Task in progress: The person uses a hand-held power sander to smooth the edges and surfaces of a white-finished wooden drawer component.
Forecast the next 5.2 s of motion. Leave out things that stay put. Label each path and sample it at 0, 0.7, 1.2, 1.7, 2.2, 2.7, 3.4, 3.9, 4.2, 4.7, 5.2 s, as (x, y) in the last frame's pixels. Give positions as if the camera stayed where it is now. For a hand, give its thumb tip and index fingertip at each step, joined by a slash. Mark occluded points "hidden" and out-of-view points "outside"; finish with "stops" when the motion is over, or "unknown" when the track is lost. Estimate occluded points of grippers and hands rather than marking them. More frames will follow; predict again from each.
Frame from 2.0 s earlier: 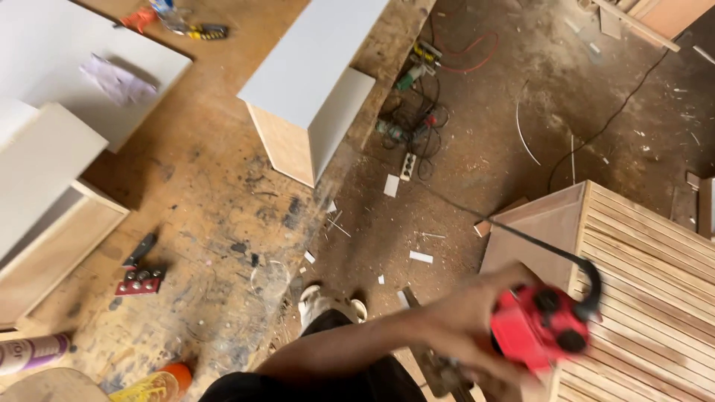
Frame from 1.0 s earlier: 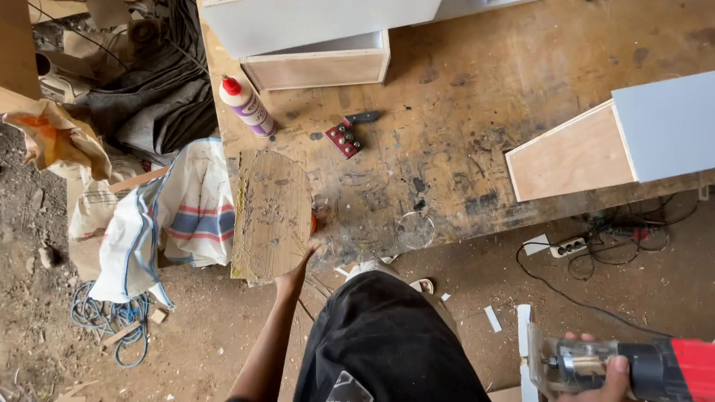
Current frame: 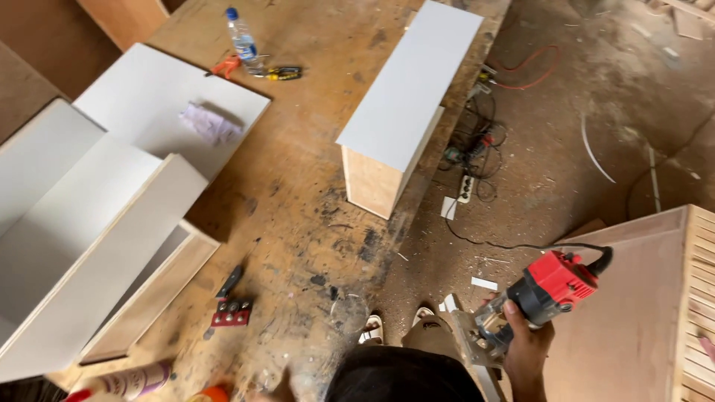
red and black trim router: (534, 296) (566, 301) (514, 268) (492, 255) (502, 215) (477, 200) (476, 172) (483, 158) (485, 157) (487, 149) (494, 135)
wooden drawer with white front: (404, 106) (404, 106) (404, 106) (404, 106) (418, 113) (419, 109) (425, 120) (426, 120) (428, 119) (428, 116) (429, 112)
right hand: (506, 304)/(516, 288) (536, 304)/(534, 297) (485, 274)/(491, 270) (452, 274)/(470, 266) (449, 216)/(488, 190) (432, 197)/(476, 181) (440, 174)/(480, 162) (444, 162)/(479, 149) (447, 161)/(488, 148) (450, 155)/(483, 146) (457, 146)/(504, 142)

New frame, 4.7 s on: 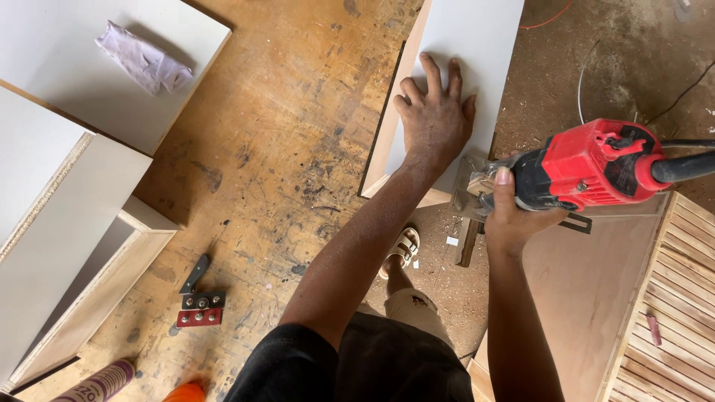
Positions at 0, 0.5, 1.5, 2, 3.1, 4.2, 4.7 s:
red and black trim router: (564, 171) (564, 140) (574, 28) outside outside outside outside
wooden drawer with white front: (456, 78) (465, 71) (481, 53) (475, 60) (462, 67) (453, 56) (453, 75)
left hand: (474, 94)/(454, 58) (470, 93)/(460, 59) (474, 94)/(464, 61) (471, 85)/(461, 52) outside outside outside
right hand: (510, 169)/(558, 163) (510, 146)/(575, 150) (516, 36)/(585, 27) (518, 3)/outside outside outside outside

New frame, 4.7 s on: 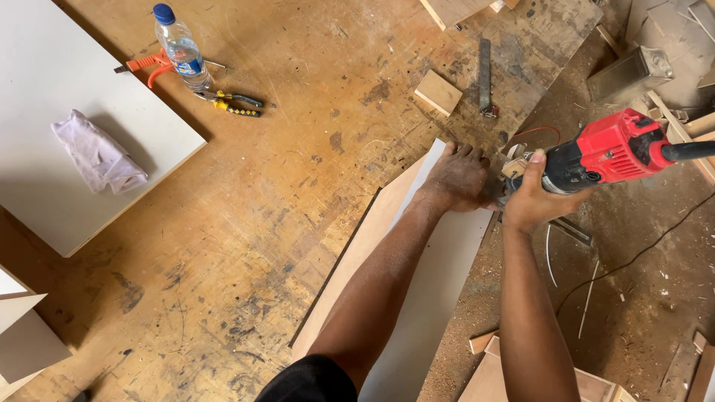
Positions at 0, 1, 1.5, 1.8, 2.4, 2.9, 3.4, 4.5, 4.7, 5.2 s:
red and black trim router: (590, 159) (568, 291) (561, 325) (569, 280) (644, 238) (635, 182) (579, 164) (557, 155) (560, 151) (576, 159)
wooden drawer with white front: (411, 279) (414, 300) (392, 305) (424, 296) (398, 285) (379, 295) (385, 296) (386, 295) (383, 292) (376, 292)
left hand: (499, 213)/(479, 172) (478, 277)/(479, 225) (452, 242)/(453, 221) (460, 285)/(464, 244) (418, 218)/(387, 200) (410, 192)/(382, 198) (421, 175)/(393, 190) (425, 178)/(408, 184) (424, 177)/(408, 181) (418, 172)/(407, 182)
right hand: (544, 153)/(596, 164) (528, 268)/(561, 281) (517, 313)/(555, 316) (532, 275)/(568, 270) (615, 247)/(610, 226) (596, 206)/(599, 166) (554, 208)/(542, 171) (531, 199)/(532, 150) (535, 197)/(534, 150) (553, 196)/(551, 158)

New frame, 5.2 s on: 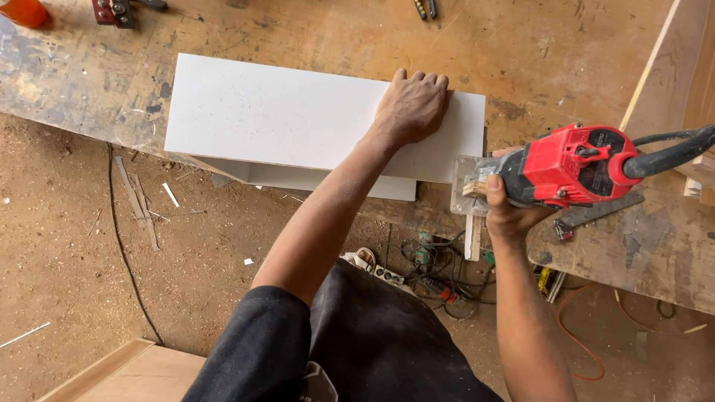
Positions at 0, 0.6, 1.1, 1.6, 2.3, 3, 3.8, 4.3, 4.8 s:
red and black trim router: (550, 171) (550, 166) (550, 151) (548, 132) (550, 112) (552, 95) (551, 76) (553, 69) (552, 63)
left hand: (448, 93)/(435, 99) (444, 99)/(436, 100) (446, 100)/(437, 101) (443, 103)/(437, 102) (445, 103)/(436, 102) (439, 104)/(435, 102) (441, 106)/(433, 105) (447, 111)/(435, 103) (460, 133)/(440, 97)
right hand: (495, 173)/(535, 155) (483, 167)/(547, 146) (490, 157)/(542, 134) (489, 140)/(543, 123) (495, 118)/(539, 101) (502, 101)/(544, 87) (507, 87)/(547, 77) (509, 78)/(550, 69) (509, 73)/(553, 62)

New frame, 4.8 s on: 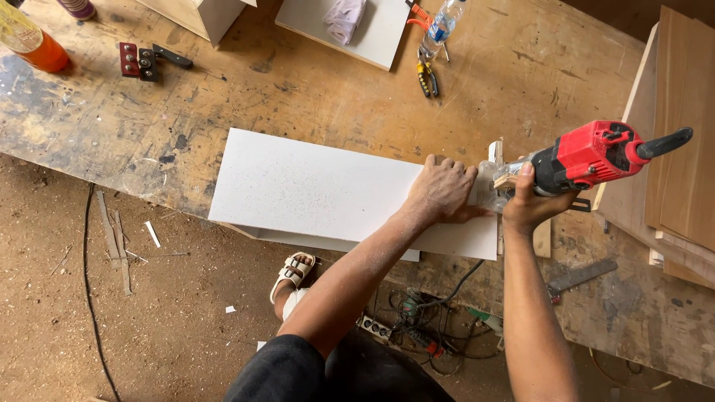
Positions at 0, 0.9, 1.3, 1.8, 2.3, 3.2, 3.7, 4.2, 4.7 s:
red and black trim router: (572, 162) (572, 155) (570, 150) (660, 231) (575, 364) (357, 364) (211, 308) (227, 270) (237, 281)
wooden drawer with white front: (354, 195) (353, 196) (355, 198) (365, 204) (378, 207) (367, 196) (367, 204) (367, 206) (359, 201)
left hand: (490, 212)/(467, 175) (491, 204)/(469, 176) (490, 202)/(469, 177) (468, 248)/(472, 211) (429, 249)/(452, 236) (380, 184)/(401, 157) (386, 188)/(406, 163) (385, 199)/(405, 171) (386, 203)/(403, 173)
right hand: (534, 165)/(571, 161) (533, 158)/(567, 155) (529, 155)/(566, 150) (619, 220)/(667, 230) (561, 343)/(544, 345) (339, 316)/(379, 362) (224, 249)/(244, 299) (245, 227)/(231, 284) (251, 241)/(236, 290)

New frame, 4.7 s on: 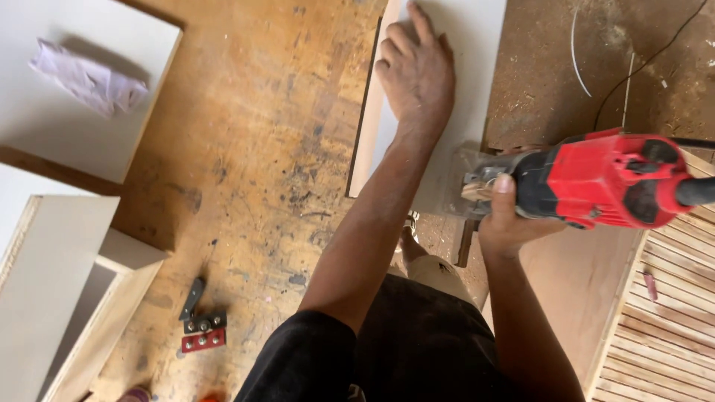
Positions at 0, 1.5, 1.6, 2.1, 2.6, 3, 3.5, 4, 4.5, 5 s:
red and black trim router: (570, 182) (576, 86) (575, 77) (576, 35) (589, 6) outside outside outside outside outside
wooden drawer with white front: (430, 73) (424, 84) (422, 81) (419, 75) (427, 74) (421, 72) (421, 69) (418, 68) stops
left hand: (443, 35)/(409, 6) (444, 40)/(410, 11) (445, 42)/(409, 11) (422, 52)/(408, 13) (428, 54)/(414, 12) (429, 55)/(418, 14) (452, 53)/(420, 13) stops
right hand: (509, 177)/(582, 181) (543, 80)/(607, 84) (541, 71)/(606, 71) (551, 21)/(622, 22) outside outside outside outside outside outside

